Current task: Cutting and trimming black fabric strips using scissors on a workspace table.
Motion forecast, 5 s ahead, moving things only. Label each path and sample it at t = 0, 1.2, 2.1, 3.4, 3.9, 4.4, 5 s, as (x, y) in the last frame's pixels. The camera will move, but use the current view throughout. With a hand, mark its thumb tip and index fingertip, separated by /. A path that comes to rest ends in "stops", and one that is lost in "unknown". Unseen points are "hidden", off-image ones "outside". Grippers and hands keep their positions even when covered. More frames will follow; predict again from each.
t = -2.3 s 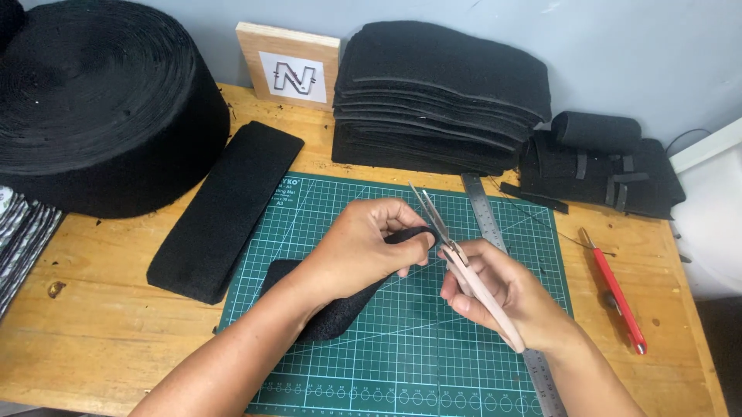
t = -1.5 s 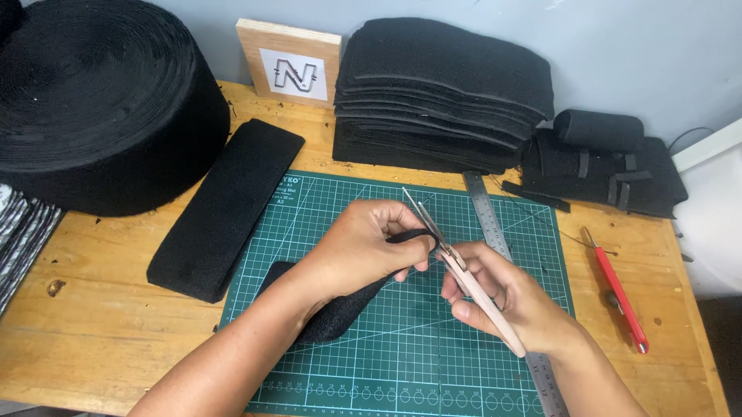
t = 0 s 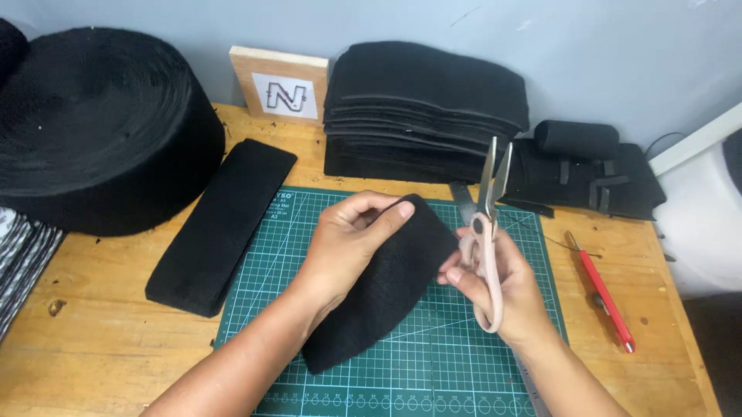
pink-handled scissors: (485, 229) (458, 234) (445, 246) stops
black fabric strip: (383, 285) (407, 323) (410, 313) stops
left hand: (409, 211)/(408, 206) (433, 251)/(434, 240) (416, 226)/(415, 225) (422, 231)/(420, 230) stops
right hand: (449, 275)/(457, 231) (438, 267)/(453, 232) (438, 288)/(436, 254) stops

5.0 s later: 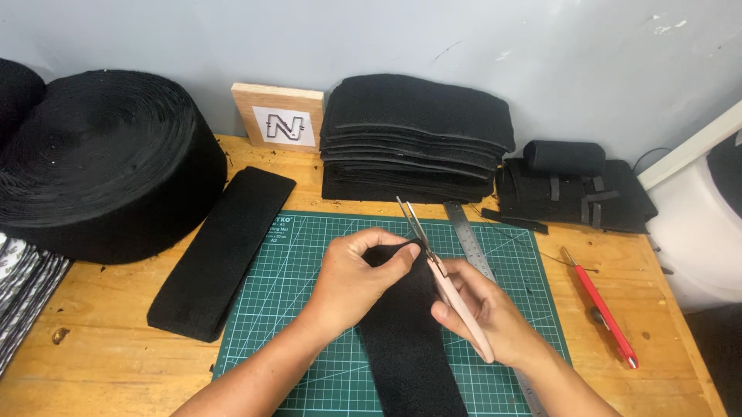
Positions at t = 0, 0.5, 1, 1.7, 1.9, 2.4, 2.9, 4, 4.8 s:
pink-handled scissors: (436, 268) (438, 268) (441, 270) (439, 270) (441, 270) (450, 272) (467, 252) (450, 257) (439, 271)
black fabric strip: (405, 334) (403, 334) (402, 336) (401, 337) (401, 337) (390, 340) (390, 342) (373, 334) (369, 325)
left hand: (414, 250)/(415, 251) (415, 251)/(413, 252) (416, 253)/(416, 256) (416, 253)/(415, 255) (416, 254)/(416, 258) (418, 262)/(416, 263) (428, 282)/(430, 251) (413, 251)/(402, 251) (413, 248)/(405, 246)
right hand: (432, 310)/(429, 277) (432, 311)/(429, 277) (438, 314)/(429, 283) (435, 314)/(429, 281) (434, 314)/(431, 282) (449, 318)/(436, 281) (441, 296)/(451, 260) (435, 299)/(437, 264) (436, 312)/(420, 276)

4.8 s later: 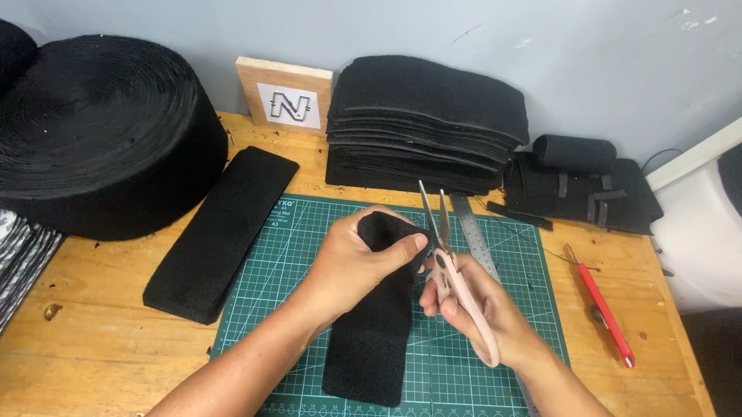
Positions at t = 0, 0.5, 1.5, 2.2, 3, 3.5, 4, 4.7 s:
black fabric strip: (374, 315) (369, 321) (366, 322) (362, 322) (359, 323) (360, 323) (356, 323) (351, 324)
left hand: (423, 239)/(414, 237) (423, 242)/(417, 239) (422, 244)/(414, 241) (421, 244)/(416, 242) (421, 247)/(417, 245) (423, 245)/(415, 246) (423, 248)/(418, 246) (422, 256)/(411, 253)

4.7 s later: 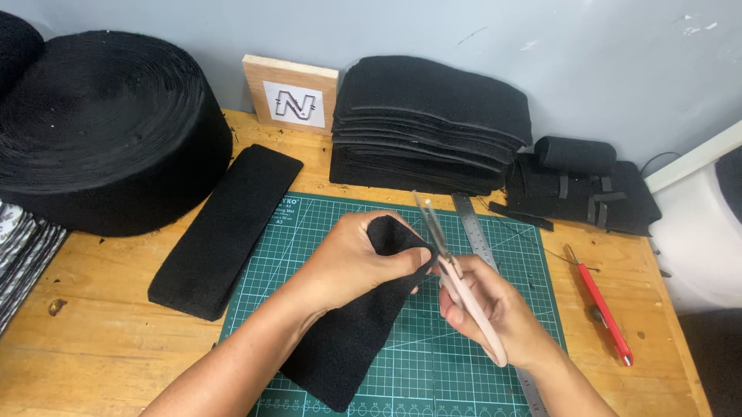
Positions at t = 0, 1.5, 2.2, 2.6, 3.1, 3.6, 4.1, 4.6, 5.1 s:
pink-handled scissors: (451, 270) (454, 280) (452, 280) (452, 279) (467, 261) (456, 279) stops
right hand: (444, 315)/(435, 274) (448, 323)/(437, 283) (445, 322)/(437, 283) (446, 323)/(435, 283) (462, 307)/(446, 262) (454, 326)/(440, 283) stops

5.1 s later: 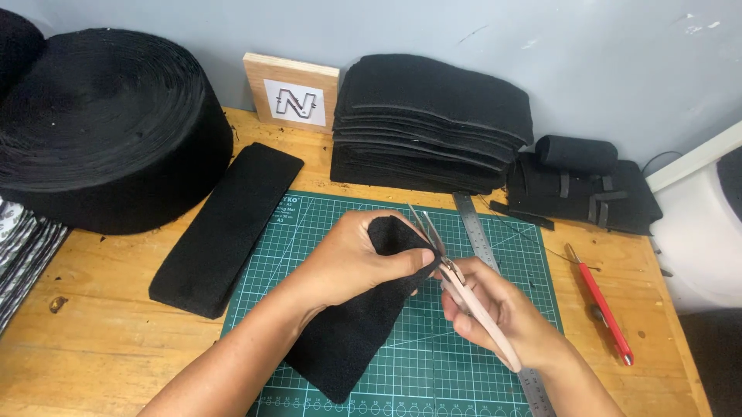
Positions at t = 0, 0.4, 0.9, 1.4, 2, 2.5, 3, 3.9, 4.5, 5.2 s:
pink-handled scissors: (454, 278) (455, 267) (513, 235) (495, 242) (475, 248) (457, 265) (453, 269) (449, 269) (450, 269) (485, 244)
black fabric strip: (357, 314) (360, 312) (427, 328) (416, 329) (405, 338) (361, 326) (355, 327) (353, 328) (351, 328) (414, 317)
left hand: (432, 256)/(429, 250) (429, 252)/(423, 246) (443, 250)/(452, 247) (439, 250)/(439, 243) (444, 257)/(437, 253) (429, 242)/(425, 238) (428, 241)/(426, 238) (427, 244)/(426, 241) (426, 244)/(425, 241) (432, 233)/(436, 224)
right hand: (452, 322)/(439, 283) (443, 310)/(442, 279) (471, 271)/(487, 238) (456, 279)/(475, 244) (443, 286)/(460, 248) (452, 307)/(440, 262) (448, 311)/(437, 265) (443, 311)/(437, 273) (443, 312)/(436, 273) (451, 285)/(464, 243)

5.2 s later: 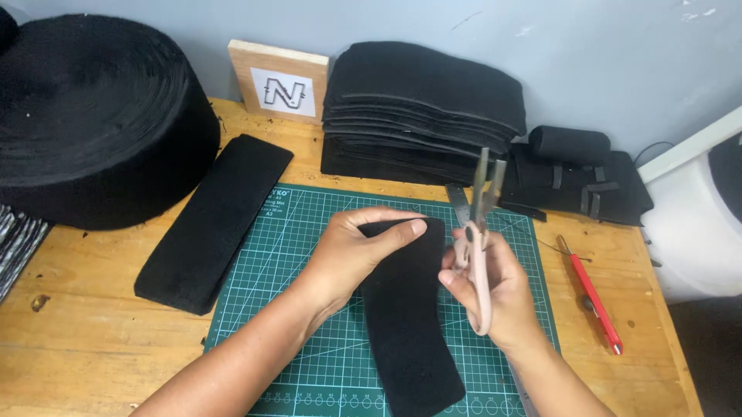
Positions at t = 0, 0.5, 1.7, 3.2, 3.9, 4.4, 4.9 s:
pink-handled scissors: (477, 237) (481, 228) (502, 220) (507, 220) (540, 218) (511, 220) (530, 212)
black fabric strip: (405, 313) (424, 311) (427, 295) (390, 197) (393, 183) (420, 252) (396, 278)
left hand: (423, 228)/(426, 218) (421, 226)/(426, 213) (418, 225)/(425, 223) (376, 175)/(378, 163) (343, 165)/(344, 149) (407, 229)/(415, 182) (414, 225)/(419, 217)
right hand: (443, 279)/(455, 237) (449, 264)/(465, 229) (463, 249)/(487, 220) (465, 249)/(489, 214) (486, 249)/(519, 213) (470, 257)/(504, 211) (483, 244)/(510, 208)

